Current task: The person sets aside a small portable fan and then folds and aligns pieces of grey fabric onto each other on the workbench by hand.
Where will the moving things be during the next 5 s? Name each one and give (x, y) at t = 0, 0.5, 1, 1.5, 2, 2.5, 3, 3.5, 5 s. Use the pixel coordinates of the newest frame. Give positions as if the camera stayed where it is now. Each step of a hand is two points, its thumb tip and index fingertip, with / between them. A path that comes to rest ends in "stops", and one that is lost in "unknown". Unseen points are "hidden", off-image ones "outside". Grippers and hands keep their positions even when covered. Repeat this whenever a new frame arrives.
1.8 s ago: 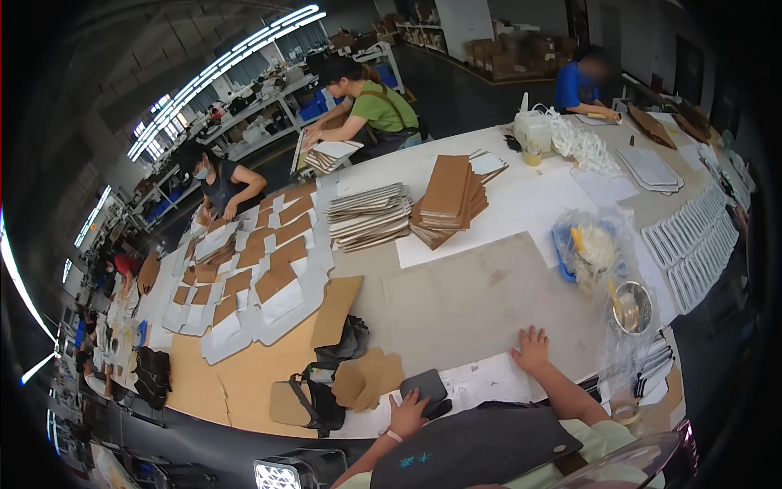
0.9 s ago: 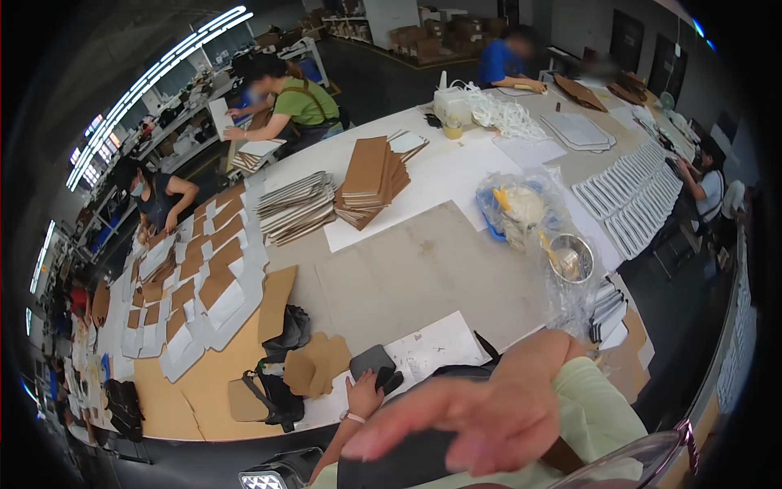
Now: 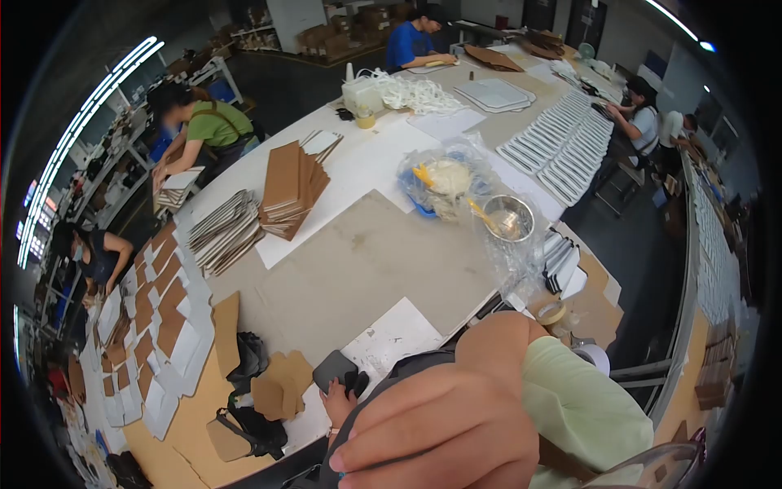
grey fabric piece with a slit: (336, 370) (324, 374) (329, 305) (344, 279) (355, 293) (355, 293) (354, 289) (359, 296) (359, 303)
left hand: (352, 393)/(344, 388) (328, 384)/(322, 383) (331, 309)/(325, 308) (365, 276)/(364, 269) (328, 339)/(305, 336) (328, 343)/(303, 333) (357, 305)/(338, 291) (368, 320)/(361, 311) (345, 311)/(342, 308)
right hand: outside (334, 349)/(329, 356) (337, 327)/(332, 316) (366, 285)/(358, 276) (390, 281)/(394, 272) (436, 254)/(436, 242) (380, 283)/(383, 280) (386, 297)/(385, 292) (377, 298)/(375, 296)

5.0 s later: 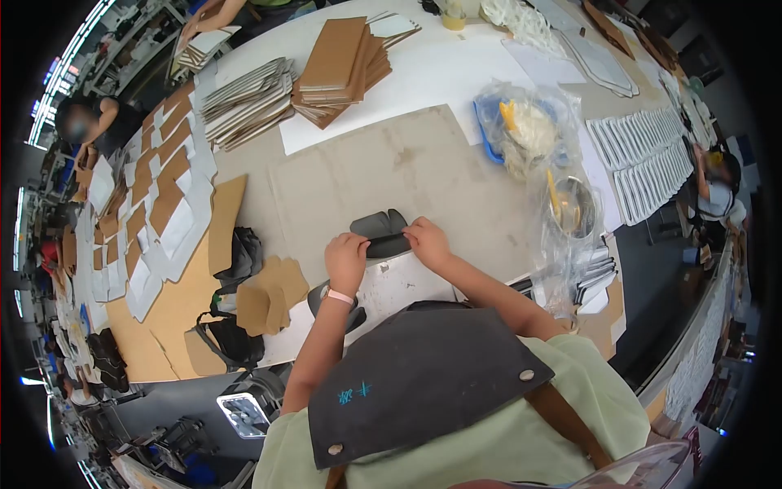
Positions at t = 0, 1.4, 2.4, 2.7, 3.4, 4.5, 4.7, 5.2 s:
grey fabric piece with a slit: (386, 243) (424, 136) (433, 163) stops
stack of grey fabric pieces: (332, 307) hidden (337, 307) (340, 305) (311, 335) (328, 296) stops
left hand: (365, 243)/(363, 239) (413, 158)/(414, 153) (333, 317)/(313, 324) (336, 318)/(321, 321) (305, 346)/(304, 333) (304, 313)/(284, 299) (292, 319)/(278, 319) (256, 317)/(261, 315)
right hand: (406, 236)/(405, 233) (452, 142)/(453, 135) (474, 185)/(490, 178) (478, 184)/(494, 178) (500, 192)/(502, 193) (492, 209)/(492, 204) stops

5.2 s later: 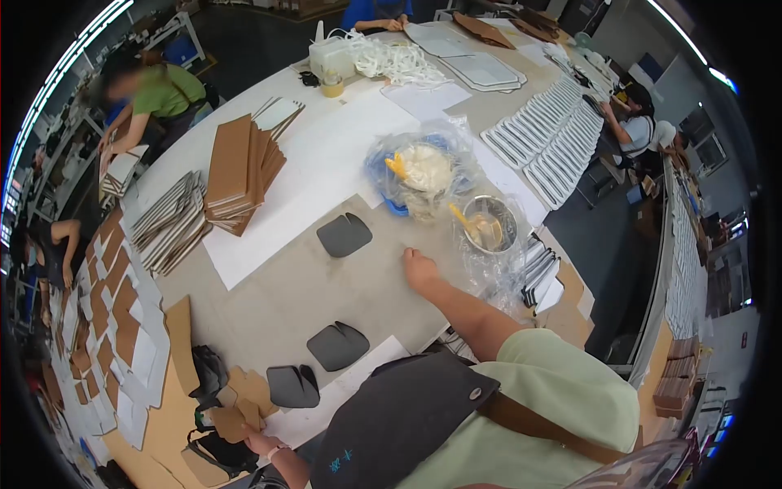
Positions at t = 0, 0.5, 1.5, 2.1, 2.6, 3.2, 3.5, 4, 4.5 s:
left hand: (239, 423)/(243, 421) (258, 406)/(259, 406) (256, 409)/(249, 410) (274, 385)/(269, 380) (281, 408)/(276, 406) (278, 414)/(278, 416) (274, 412)/(274, 411) (264, 420)/(256, 416) (325, 263)/(327, 250)
right hand: (411, 264)/(410, 256) (411, 263)/(411, 254) (410, 265)/(410, 256) (428, 287)/(425, 266) (435, 297)/(430, 276) (433, 294)/(428, 275) (424, 282)/(418, 264) (370, 235)/(370, 225) (362, 223)/(365, 225)

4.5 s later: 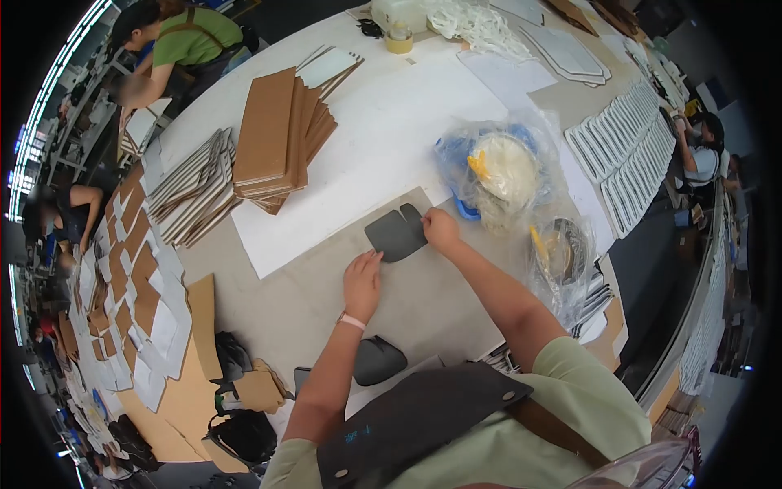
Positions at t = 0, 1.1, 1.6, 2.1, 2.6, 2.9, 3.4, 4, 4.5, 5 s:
left hand: (376, 270)/(380, 254) (403, 253)/(399, 231) (401, 252)/(396, 231) (397, 263)/(401, 245) (399, 262)/(400, 246) (338, 320)/(335, 307) (381, 382)/(373, 368) (390, 383)/(384, 374) (392, 381)/(385, 372) (385, 367)/(384, 360)
right hand: (423, 219)/(426, 221) (415, 241)/(412, 219) (419, 249)/(416, 224) (421, 261)/(422, 237) (422, 261)/(422, 238) (404, 329)/(408, 315) (401, 348)/(407, 345) (408, 345)/(411, 337) (399, 339)/(400, 334) (393, 361)/(393, 359)

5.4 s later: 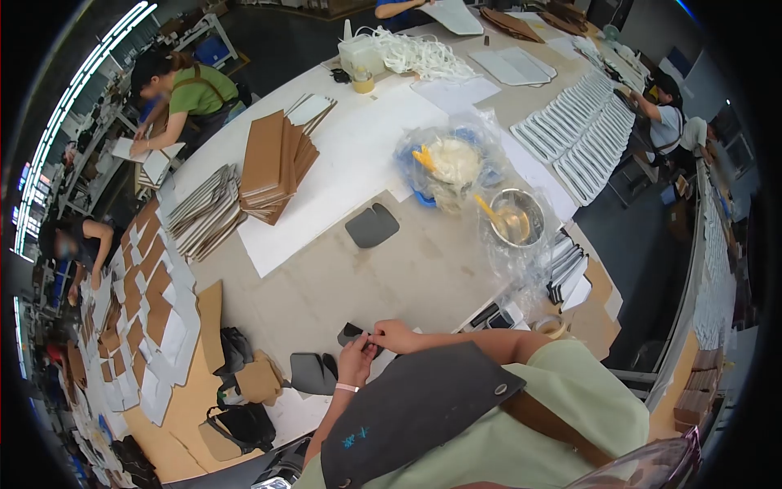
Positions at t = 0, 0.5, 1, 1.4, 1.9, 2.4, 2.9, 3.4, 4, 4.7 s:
grey fabric piece with a slit: (356, 334) (360, 341) (373, 343) (372, 345) (369, 339) (366, 333) (364, 331) (390, 325) (421, 302) (388, 260)
left hand: (363, 336)/(364, 339) (360, 332)/(362, 331) (368, 331)/(367, 329) (368, 330)/(365, 328) (360, 329)/(346, 317) (382, 354)/(371, 346) (377, 352)/(373, 351) (398, 347)/(397, 339) (381, 316)/(394, 314) (375, 278)/(374, 271)
right hand: (369, 338)/(378, 338) (375, 341)/(370, 336) (379, 334)/(380, 331) (378, 337)/(384, 334) (382, 329)/(387, 323) (384, 336)/(385, 327) (384, 330)/(388, 325) (404, 333)/(406, 339) (427, 299)/(422, 304) (408, 260)/(407, 264)

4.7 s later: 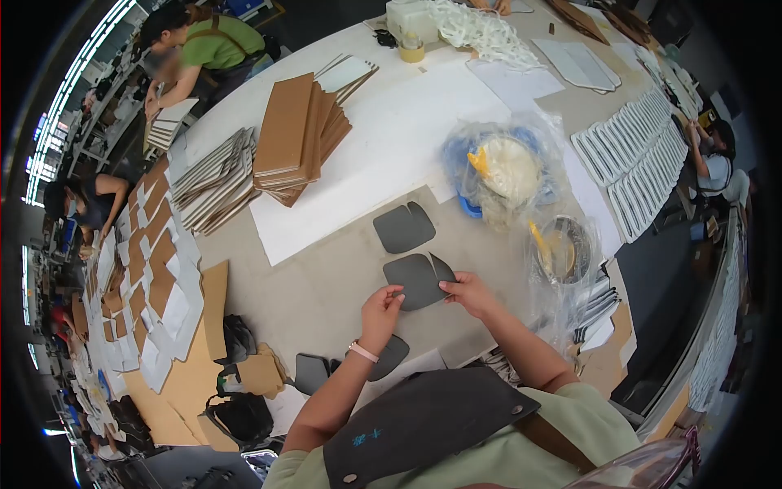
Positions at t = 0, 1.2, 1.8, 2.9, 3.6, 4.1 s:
grey fabric piece with a slit: (419, 280) (401, 229) stops
left hand: (401, 297)/(400, 289) (391, 248)/(387, 242) (390, 248)/(385, 240) (408, 243)/(408, 224) stops
right hand: (442, 282)/(439, 284) (435, 233)/(427, 220) (436, 233)/(419, 213) (438, 232)/(420, 215) (426, 216)/(428, 213) (428, 219)/(433, 219)

